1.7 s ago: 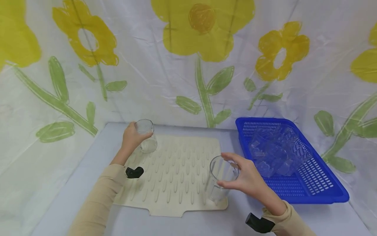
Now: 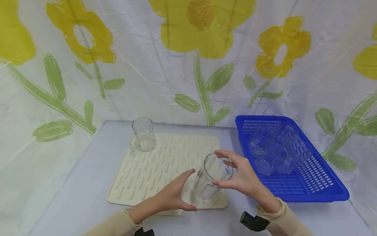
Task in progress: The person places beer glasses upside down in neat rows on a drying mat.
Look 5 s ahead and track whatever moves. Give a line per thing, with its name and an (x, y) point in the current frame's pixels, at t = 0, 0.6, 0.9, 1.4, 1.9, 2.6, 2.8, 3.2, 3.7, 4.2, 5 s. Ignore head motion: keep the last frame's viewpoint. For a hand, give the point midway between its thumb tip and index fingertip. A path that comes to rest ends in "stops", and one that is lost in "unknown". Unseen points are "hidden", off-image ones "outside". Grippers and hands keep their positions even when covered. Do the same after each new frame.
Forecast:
clear glass beer mug: (212, 177) (206, 179) (206, 179) (203, 179) (199, 177) (199, 176) (199, 177) (199, 179) (198, 181) (198, 183) (191, 166)
left hand: (193, 187) (200, 192) (199, 191) (192, 189) (181, 181) (178, 169) (182, 169) (185, 169) (194, 173) (197, 177) (189, 156)
right hand: (212, 167) (207, 168) (209, 167) (214, 166) (218, 169) (217, 180) (215, 184) (211, 189) (200, 192) (194, 191) (202, 189)

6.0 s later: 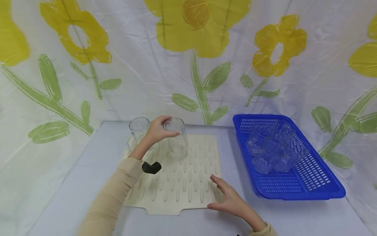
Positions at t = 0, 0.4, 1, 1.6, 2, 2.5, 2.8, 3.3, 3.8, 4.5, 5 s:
right hand: (207, 190) (207, 190) (207, 191) (208, 191) (221, 175) (254, 144) (268, 137) (272, 138) (272, 141) (271, 146) (269, 148)

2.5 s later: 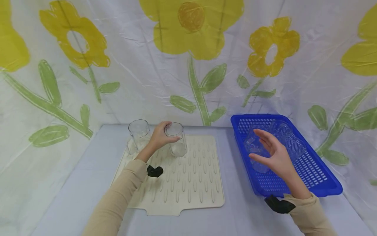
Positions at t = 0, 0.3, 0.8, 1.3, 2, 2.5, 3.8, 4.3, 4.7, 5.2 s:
right hand: (251, 143) (265, 136) (269, 137) (269, 140) (268, 145) (267, 147) (267, 146) (267, 146) (268, 146) (272, 144)

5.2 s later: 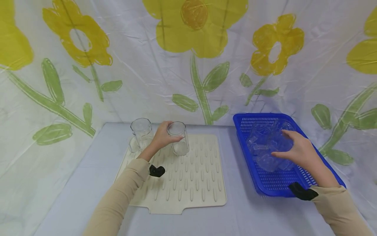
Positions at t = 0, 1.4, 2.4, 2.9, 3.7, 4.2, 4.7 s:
clear glass beer mug: (273, 153) (265, 152) (235, 173) (229, 182) (225, 185) (221, 190) (220, 190)
left hand: (175, 130) (175, 130) (174, 130) (174, 130) (174, 128) (172, 128) (172, 137)
right hand: (275, 143) (264, 144) (235, 166) (227, 174) (223, 177) stops

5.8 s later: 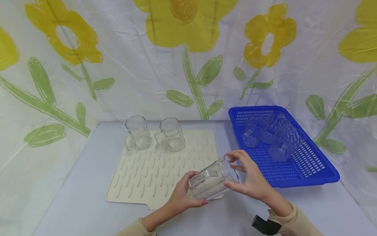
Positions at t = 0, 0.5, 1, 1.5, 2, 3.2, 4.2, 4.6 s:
clear glass beer mug: (212, 178) (214, 177) (212, 173) (210, 171) (207, 168) (207, 170) (206, 148) (204, 137)
left hand: (200, 187) (197, 183) (190, 173) (187, 165) (190, 159) (205, 161) (205, 138) (204, 125)
right hand: (223, 168) (228, 169) (229, 171) (224, 174) (218, 175) (204, 178) (210, 180) (209, 185)

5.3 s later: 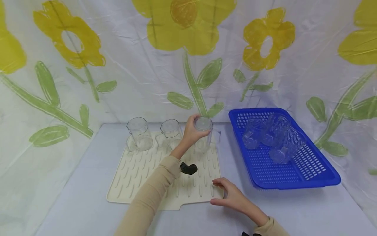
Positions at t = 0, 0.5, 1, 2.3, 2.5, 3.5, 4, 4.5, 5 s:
right hand: (209, 191) (208, 191) (207, 190) (256, 144) (266, 135) (293, 123) (299, 124) (295, 129) (293, 131)

